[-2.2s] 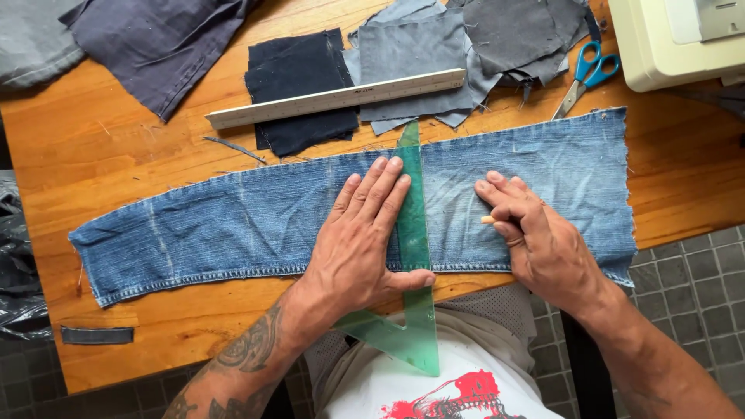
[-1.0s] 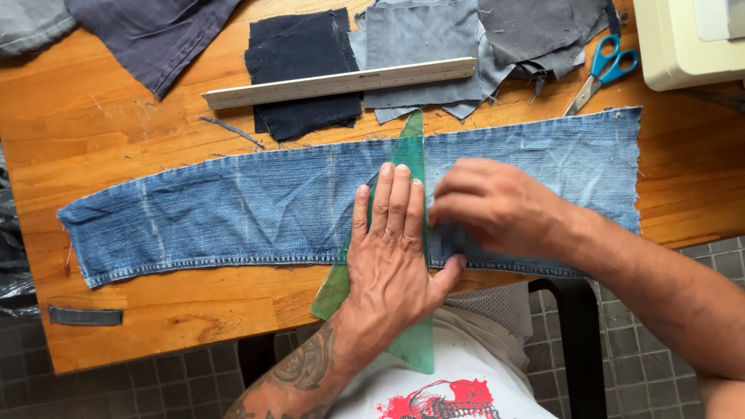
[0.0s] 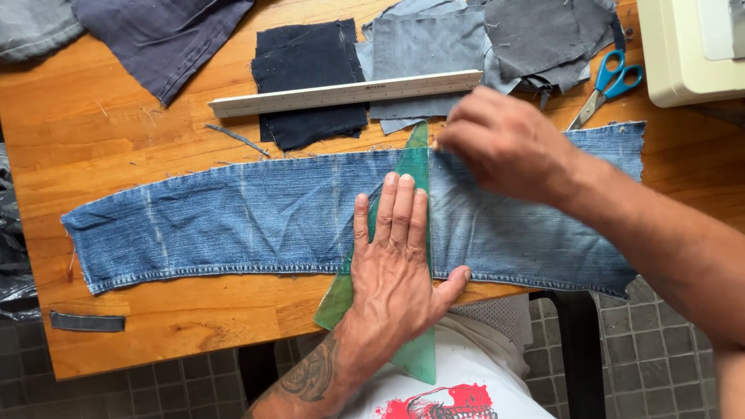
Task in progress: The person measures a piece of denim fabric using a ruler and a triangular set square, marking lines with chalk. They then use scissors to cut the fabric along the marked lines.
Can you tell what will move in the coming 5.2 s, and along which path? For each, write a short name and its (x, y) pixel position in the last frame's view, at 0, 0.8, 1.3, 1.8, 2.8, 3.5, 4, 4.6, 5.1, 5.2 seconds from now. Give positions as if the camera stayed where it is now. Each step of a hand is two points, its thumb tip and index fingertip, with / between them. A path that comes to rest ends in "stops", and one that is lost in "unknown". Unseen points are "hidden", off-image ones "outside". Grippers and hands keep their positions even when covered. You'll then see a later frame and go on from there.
long blue denim piece: (355, 212) (355, 211) (356, 210) (322, 204) (280, 216) stops
green triangular set square: (393, 275) (394, 274) (395, 271) (420, 254) (409, 281) (408, 264) (411, 262) (408, 263) (401, 258) (403, 256)
small peach chalk stick: (436, 144) (435, 120) (413, 309) (414, 295) (494, 287) (498, 298) (504, 301) (513, 282) (459, 274) (454, 277)
left hand: (468, 272)/(421, 188) (469, 272)/(422, 189) (316, 212)/(251, 200) (281, 208)/(253, 216) (391, 266)/(365, 254) (449, 283)/(440, 183) (444, 290)/(434, 184) (439, 291)/(434, 185) (458, 281)/(434, 187) (488, 288)/(434, 188)
right hand: (452, 142)/(444, 138) (436, 124)/(446, 117) (405, 321)/(405, 317) (422, 314)/(414, 305) (486, 306)/(482, 288) (513, 317)/(487, 301) (516, 321)/(494, 306) (530, 304)/(507, 291) (466, 279)/(459, 270) (462, 278)/(456, 273)

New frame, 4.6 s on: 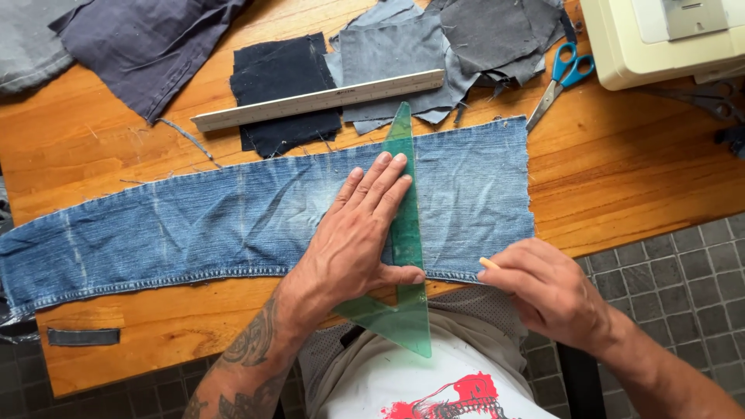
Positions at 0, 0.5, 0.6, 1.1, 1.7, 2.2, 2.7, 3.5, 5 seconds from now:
small peach chalk stick: (489, 264) (436, 260) (432, 264) (419, 202) (421, 192) (420, 137) (422, 158) (425, 238) (452, 329)
left hand: (422, 281)/(409, 179) (440, 270)/(408, 181) (468, 274)/(409, 183) (467, 273)/(406, 179) (468, 273)/(407, 179) (470, 271)/(404, 178) (470, 272)/(405, 178) (470, 274)/(405, 179) (303, 233)/(257, 173)
right hand: (506, 284)/(484, 273) (443, 265)/(436, 257) (439, 265)/(434, 260) (422, 207)/(421, 200) (423, 189)/(422, 191) (422, 134)/(420, 140) (423, 156)/(424, 164) (429, 247)/(446, 250) (467, 332)/(457, 322)

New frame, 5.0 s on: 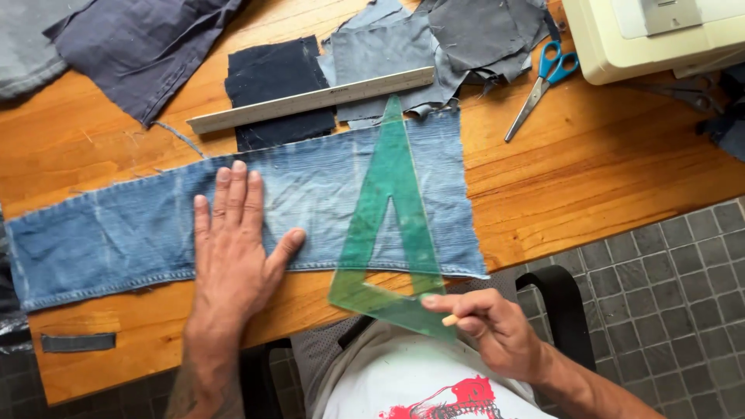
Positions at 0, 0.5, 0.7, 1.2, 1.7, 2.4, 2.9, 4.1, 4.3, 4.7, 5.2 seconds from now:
long blue denim piece: (244, 214) (233, 217) (232, 219) (231, 224) (229, 220) (229, 220) (231, 218) (236, 217) stops
green triangular set square: (392, 242) (398, 252) (399, 256) (390, 262) (385, 255) (382, 255) (384, 256) stops
small peach chalk stick: (451, 320) (450, 341) (449, 348) (435, 352) (430, 354) (430, 351) (436, 352) (438, 232) (433, 254) (426, 229) (420, 76)
left hand: (300, 230)/(254, 172) (345, 226)/(325, 157) (410, 252)/(390, 169) (420, 260)/(401, 173) (409, 252)/(377, 144) (356, 201)/(337, 122) (426, 259)/(412, 159) (463, 274)/(414, 157) (454, 274)/(413, 156) (455, 278)/(412, 157) (459, 283)/(412, 157)
right hand: (466, 322)/(456, 313) (466, 346)/(458, 336) (467, 355)/(458, 344) (451, 359)/(443, 350) (443, 356)/(434, 350) (441, 356)/(432, 349) (448, 358)/(437, 350) (449, 239)/(442, 231) (443, 257)/(435, 251) (431, 231)/(425, 224) (420, 76)/(426, 69)

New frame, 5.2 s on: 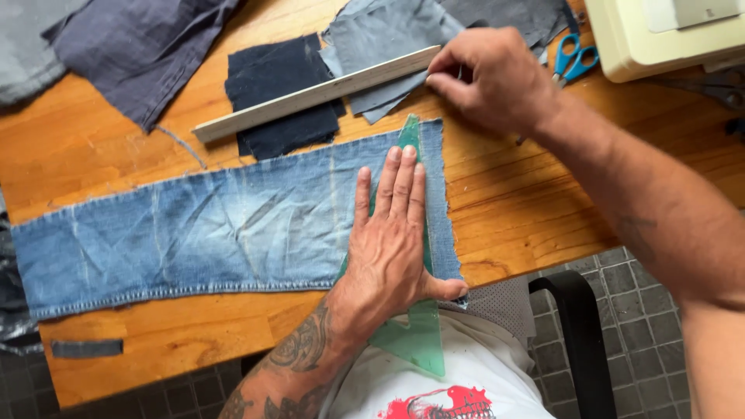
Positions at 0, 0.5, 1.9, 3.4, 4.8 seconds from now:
long blue denim piece: (241, 228) (239, 226) (237, 229) (229, 249) (229, 249)
green triangular set square: (396, 265) (394, 265) (395, 266) (225, 138) (220, 71)
small peach chalk stick: (427, 77) (431, 205) (437, 262) (533, 183) (533, 183)
blue-handled scissors: (562, 74) (562, 74) (562, 74) (551, 120) outside
left hand: (467, 294)/(419, 165) (466, 291)/(419, 165) (474, 288)/(438, 169) (216, 206)/(244, 194) (354, 161)/(341, 146)
right hand: (427, 79)/(434, 73) (437, 212)/(440, 207) (447, 280)/(451, 269) (575, 111)/(552, 99) outside

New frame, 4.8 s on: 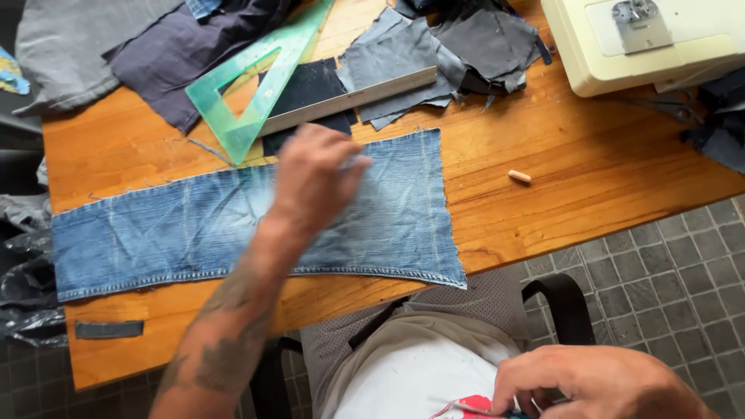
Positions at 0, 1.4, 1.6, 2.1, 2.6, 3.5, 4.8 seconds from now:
long blue denim piece: (258, 220) (263, 171) (268, 170) (273, 173) (285, 170) stops
blue-handled scissors: (495, 412) (464, 249) (466, 257) (482, 269) (486, 262) (477, 243) (472, 247)
left hand: (367, 157)/(356, 144) (418, 208)/(422, 202) (424, 218)/(429, 206) (437, 210)/(447, 223) (448, 206)/(447, 221) (451, 210)/(454, 231) (459, 214)/(474, 241)
right hand: outside (477, 282)/(454, 270) (477, 290)/(454, 273) (494, 307)/(474, 288) (497, 302)/(473, 288) (488, 280)/(460, 270) (483, 280)/(458, 270)

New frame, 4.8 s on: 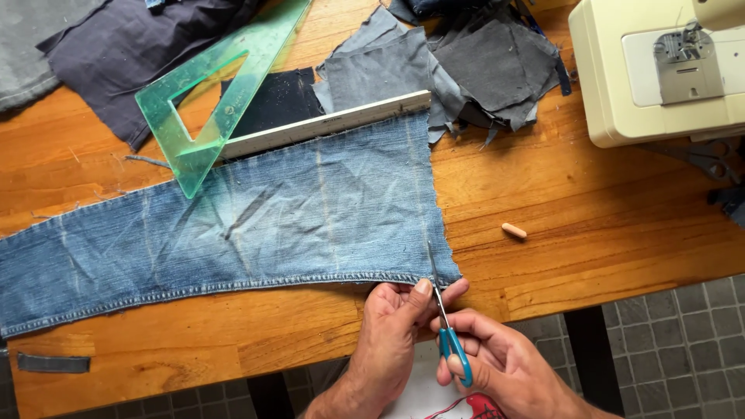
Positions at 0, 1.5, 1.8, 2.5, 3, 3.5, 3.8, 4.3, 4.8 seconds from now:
long blue denim piece: (233, 225) (231, 230) (230, 230) (235, 235) (237, 242) (239, 244) stops
blue-handled scissors: (446, 324) (450, 292) (448, 293) (453, 274) (455, 266) (459, 254) (460, 251) (460, 243) (461, 227)
left hand: (435, 282)/(450, 309) (434, 295)/(461, 318) (433, 298)/(448, 331) (439, 312)/(460, 331) (440, 323)/(450, 331) (444, 330)/(470, 308) (442, 333)/(463, 301) (440, 336)/(467, 319) (440, 337)/(464, 329)
right hand: (455, 356)/(432, 329) (459, 330)/(435, 306) (454, 330)/(435, 302) (457, 307)/(437, 282) (459, 293)/(440, 271) (466, 282)/(448, 261) (465, 281)/(452, 257) (467, 273)/(451, 248) (466, 254)/(453, 232)

